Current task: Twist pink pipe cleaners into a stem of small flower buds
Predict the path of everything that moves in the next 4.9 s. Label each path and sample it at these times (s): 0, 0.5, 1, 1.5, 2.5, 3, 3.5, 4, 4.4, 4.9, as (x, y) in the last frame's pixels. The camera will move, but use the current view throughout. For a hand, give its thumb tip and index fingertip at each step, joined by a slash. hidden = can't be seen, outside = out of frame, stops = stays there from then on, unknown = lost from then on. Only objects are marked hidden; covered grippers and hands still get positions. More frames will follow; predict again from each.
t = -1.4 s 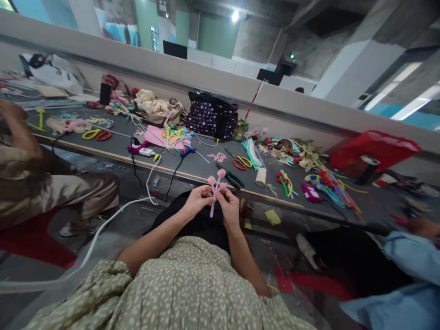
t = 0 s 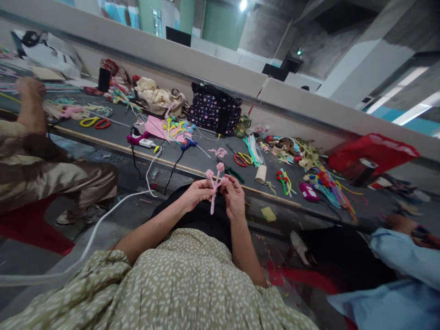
pink pipe cleaner stem with three flower buds: (216, 185) (213, 177) (209, 178) (219, 175) (222, 161) (223, 161) (222, 160) (219, 160) (213, 165) (217, 174)
long pale pink pipe cleaner: hidden hidden hidden hidden hidden hidden (284, 110) (247, 134) (245, 161) (233, 169)
left hand: (215, 192)/(216, 188) (215, 185)/(214, 182) (212, 177)/(211, 175) (221, 174)/(220, 173) (225, 159)/(225, 159) (224, 158)/(224, 161) (224, 158)/(225, 160) (221, 156)/(221, 158) (215, 162)/(218, 160) (222, 171)/(219, 166)
right hand: (227, 182)/(226, 178) (214, 195)/(213, 194) (217, 190)/(216, 187) (261, 159)/(259, 161) (258, 148)/(256, 149) (258, 146)/(257, 147) (281, 113)/(279, 114) (242, 142)/(238, 146) (239, 178)/(234, 177) (218, 180)/(219, 176)

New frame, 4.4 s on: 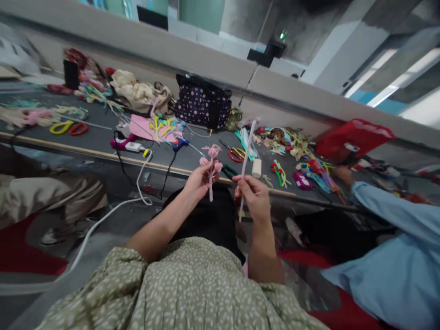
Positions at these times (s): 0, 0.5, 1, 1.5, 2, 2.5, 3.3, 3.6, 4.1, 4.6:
pink pipe cleaner stem with three flower buds: (211, 171) (217, 181) (221, 180) (220, 182) (221, 182) (222, 184) (221, 182) stops
long pale pink pipe cleaner: (245, 165) (233, 174) (243, 164) (252, 175) (259, 187) (260, 189) (260, 188) (262, 192) (260, 190) (255, 191)
left hand: (213, 167)/(216, 165) (222, 178)/(219, 172) (220, 186)/(218, 184) (222, 189)/(219, 186) (223, 190)/(219, 186) (224, 193)/(220, 188) (223, 191)/(219, 186) (222, 190)/(220, 186) (222, 190)/(218, 184) (221, 187)/(218, 179)
right hand: (241, 184)/(235, 183) (219, 187)/(219, 183) (223, 184)/(223, 188) (225, 185)/(222, 187) (223, 187)/(220, 185) (225, 187)/(224, 187) (223, 186)/(222, 186) (224, 185)/(222, 187) (224, 184)/(222, 185) (222, 187)/(221, 187)

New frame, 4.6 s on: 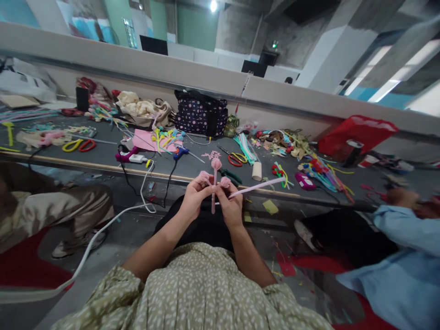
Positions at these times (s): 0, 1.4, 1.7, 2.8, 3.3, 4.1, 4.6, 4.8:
pink pipe cleaner stem with three flower buds: (214, 182) (200, 184) (200, 184) (196, 183) (204, 188) (208, 189) (211, 187) (211, 187)
long pale pink pipe cleaner: (250, 189) (235, 192) (235, 192) (230, 200) (247, 205) (270, 226) (255, 227) (257, 229)
left hand: (217, 188)/(214, 180) (207, 181)/(204, 179) (207, 181)/(204, 179) (201, 175)/(200, 177) (209, 180)/(208, 182) (213, 185)/(214, 183) stops
right hand: (218, 187)/(218, 188) (235, 191)/(239, 198) (236, 190)/(238, 196) (218, 205)/(213, 201) (217, 185)/(216, 183) (222, 186)/(222, 189) stops

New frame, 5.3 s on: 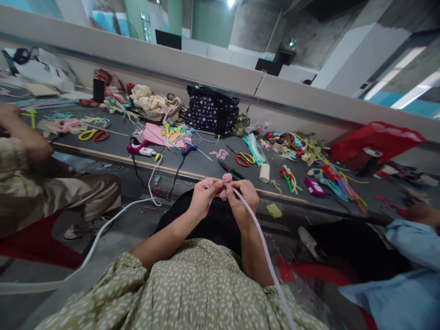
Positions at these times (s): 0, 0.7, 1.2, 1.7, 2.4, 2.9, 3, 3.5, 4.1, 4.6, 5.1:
pink pipe cleaner stem with three flower buds: (220, 185) (218, 191) (218, 199) (215, 186) (214, 183) (215, 186) (216, 186) (225, 186) (222, 178) (218, 181) (218, 181)
long pale pink pipe cleaner: (261, 232) (289, 228) (282, 201) (281, 211) (262, 186) (264, 183) (266, 181) (264, 178) (215, 238) (205, 237) (218, 239)
left hand: (223, 182)/(224, 184) (224, 184)/(221, 189) (226, 196)/(228, 198) (226, 185)/(221, 186) (221, 174)/(216, 179) (222, 179)/(220, 182) (222, 179)/(220, 183) (222, 186)/(221, 173) (225, 183)/(223, 183) (215, 180)/(214, 187) (213, 183)/(213, 186)
right hand: (229, 185)/(228, 189) (229, 184)/(229, 187) (231, 191)/(229, 195) (219, 181)/(218, 184) (228, 175)/(229, 179) (224, 178)/(225, 180) (225, 179)/(226, 181) (231, 177)/(231, 180) (223, 185)/(222, 181) (216, 188)/(214, 185) (216, 189)/(214, 187)

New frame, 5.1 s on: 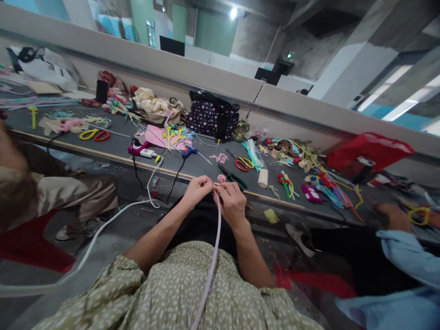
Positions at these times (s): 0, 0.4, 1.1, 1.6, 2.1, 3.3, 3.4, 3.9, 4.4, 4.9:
pink pipe cleaner stem with three flower buds: (219, 184) (219, 186) (219, 188) (219, 188) (218, 197) (232, 201) (233, 197) (235, 197) (237, 200) (235, 203)
long pale pink pipe cleaner: (217, 243) (224, 244) (242, 247) (246, 247) (269, 244) (242, 169) (249, 159) (245, 154) (250, 159) (242, 168)
left hand: (213, 186)/(213, 189) (213, 190)/(214, 192) (214, 194)/(214, 196) (216, 194)/(212, 196) (219, 198)/(214, 200) (218, 198)/(218, 199) (219, 195)/(217, 196) (219, 196)/(218, 197) (222, 197)/(222, 199) (222, 200)/(222, 199)
right hand: (217, 192)/(214, 190) (217, 193)/(215, 192) (219, 194)/(215, 193) (220, 194)/(217, 194) (223, 194)/(220, 194) (230, 183)/(227, 188) (232, 184)/(231, 189) (226, 196)/(224, 187) (227, 195)/(224, 190) (226, 195)/(223, 191)

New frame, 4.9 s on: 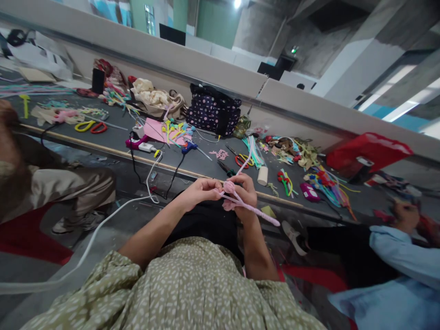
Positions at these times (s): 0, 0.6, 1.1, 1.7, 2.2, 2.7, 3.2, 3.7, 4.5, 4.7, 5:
pink pipe cleaner stem with three flower buds: (236, 200) (242, 190) (243, 191) (243, 189) (240, 188) (237, 190) (235, 189) stops
left hand: (223, 197)/(222, 196) (224, 192)/(221, 193) (224, 194)/(223, 190) (227, 192)/(226, 189) (220, 179)/(225, 191) (219, 191)/(224, 196) (220, 190)/(226, 195) (221, 189)/(227, 194) stops

